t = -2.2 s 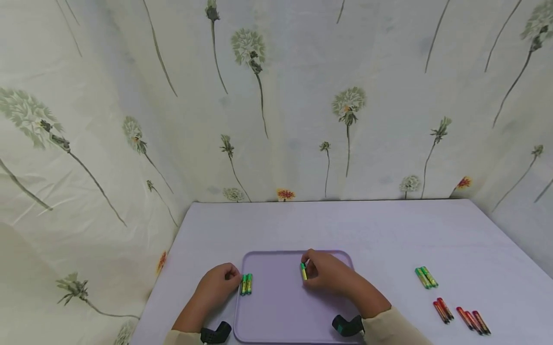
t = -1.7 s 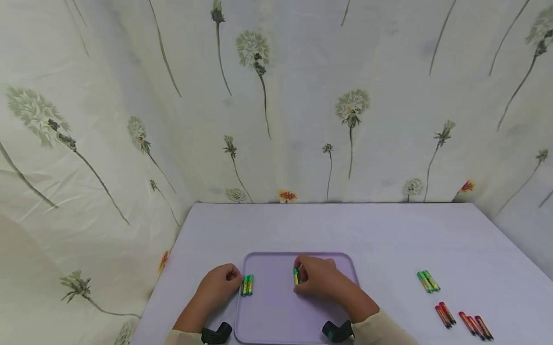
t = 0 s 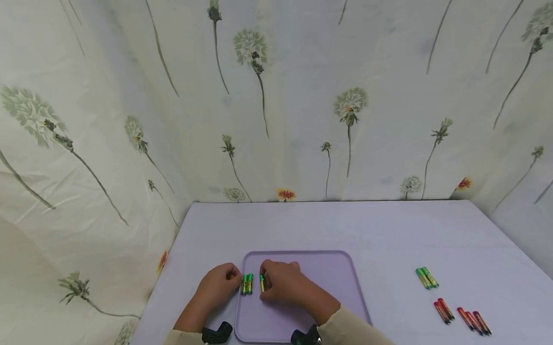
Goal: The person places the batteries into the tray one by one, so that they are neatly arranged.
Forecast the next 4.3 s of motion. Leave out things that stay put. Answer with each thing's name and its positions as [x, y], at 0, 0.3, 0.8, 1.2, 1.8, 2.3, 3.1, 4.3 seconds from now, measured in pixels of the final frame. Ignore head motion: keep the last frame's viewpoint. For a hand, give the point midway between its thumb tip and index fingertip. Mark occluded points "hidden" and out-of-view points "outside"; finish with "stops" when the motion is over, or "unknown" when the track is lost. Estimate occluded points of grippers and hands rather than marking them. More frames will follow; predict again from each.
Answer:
green and yellow battery: [263, 283] [257, 283] [254, 280] [253, 281] [254, 282] [257, 283] [319, 284] [319, 284]
right hand: [271, 282] [266, 281] [263, 281] [262, 281] [262, 280] [263, 277] [288, 258] [357, 250]

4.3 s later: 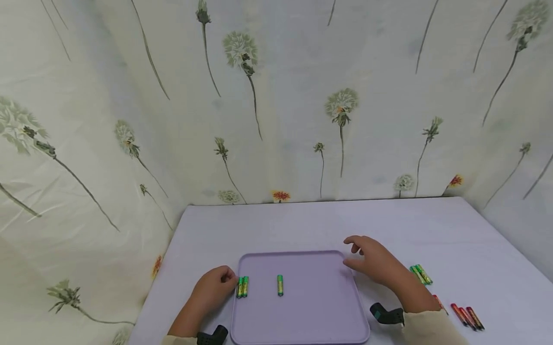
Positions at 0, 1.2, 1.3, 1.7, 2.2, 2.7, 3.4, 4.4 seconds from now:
green and yellow battery: [417, 275] [417, 275] [417, 275] [417, 277] [418, 281] [420, 280] [420, 274] [406, 260]
right hand: [352, 249] [415, 267] [416, 268] [418, 271] [416, 275] [419, 275] [418, 270] [405, 256]

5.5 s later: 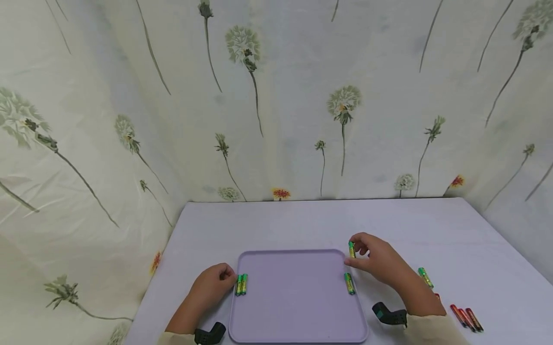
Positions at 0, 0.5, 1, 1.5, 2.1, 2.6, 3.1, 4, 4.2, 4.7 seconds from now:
green and yellow battery: [353, 250] [327, 250] [306, 256] [289, 263] [268, 275] [257, 278] [249, 279] stops
right hand: [354, 250] [331, 250] [311, 256] [295, 264] [275, 277] [264, 279] [257, 280] stops

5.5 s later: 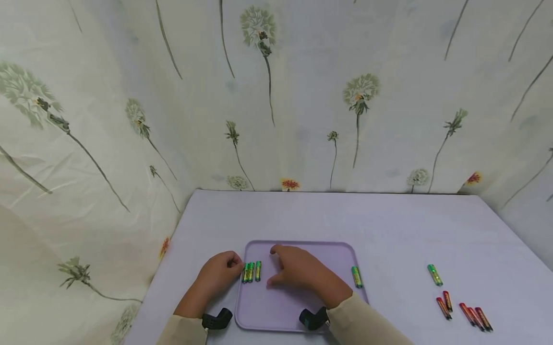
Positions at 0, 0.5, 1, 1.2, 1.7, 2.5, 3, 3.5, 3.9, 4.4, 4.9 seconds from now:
green and yellow battery: [435, 275] [435, 275] [435, 275] [436, 275] [437, 274] [438, 273] [439, 272] [421, 264] [395, 262] [370, 270] [361, 276]
right hand: [280, 264] [305, 246] [353, 236] [373, 239] [409, 252] [432, 269] [436, 270] [420, 262] [394, 262] [373, 271] [364, 276]

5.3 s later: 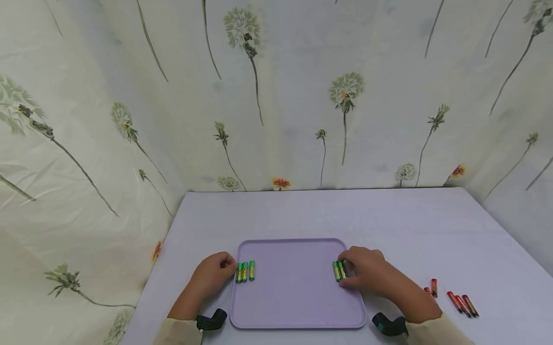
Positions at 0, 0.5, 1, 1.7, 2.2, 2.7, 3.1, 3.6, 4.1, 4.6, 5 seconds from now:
green and yellow battery: [337, 271] [323, 268] [308, 269] [282, 270] [268, 272] [258, 271] stops
green and yellow battery: [342, 270] [329, 267] [313, 269] [287, 269] [273, 271] [263, 269] stops
right hand: [347, 270] [334, 267] [317, 267] [292, 268] [279, 271] [270, 269] [266, 270] [266, 269] [268, 268] [274, 266] [291, 255]

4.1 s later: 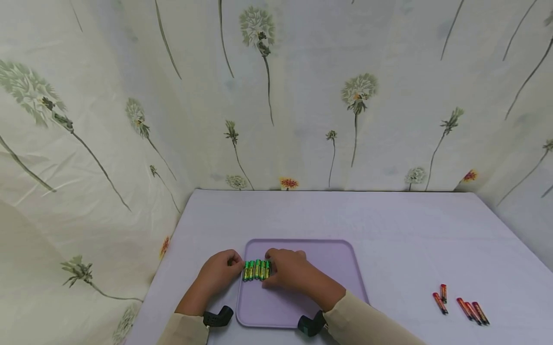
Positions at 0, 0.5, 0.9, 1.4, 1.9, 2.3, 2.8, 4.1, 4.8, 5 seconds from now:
right hand: [275, 268] [280, 266] [298, 255] [334, 243] [371, 248] [396, 261] [429, 284] [440, 302] stops

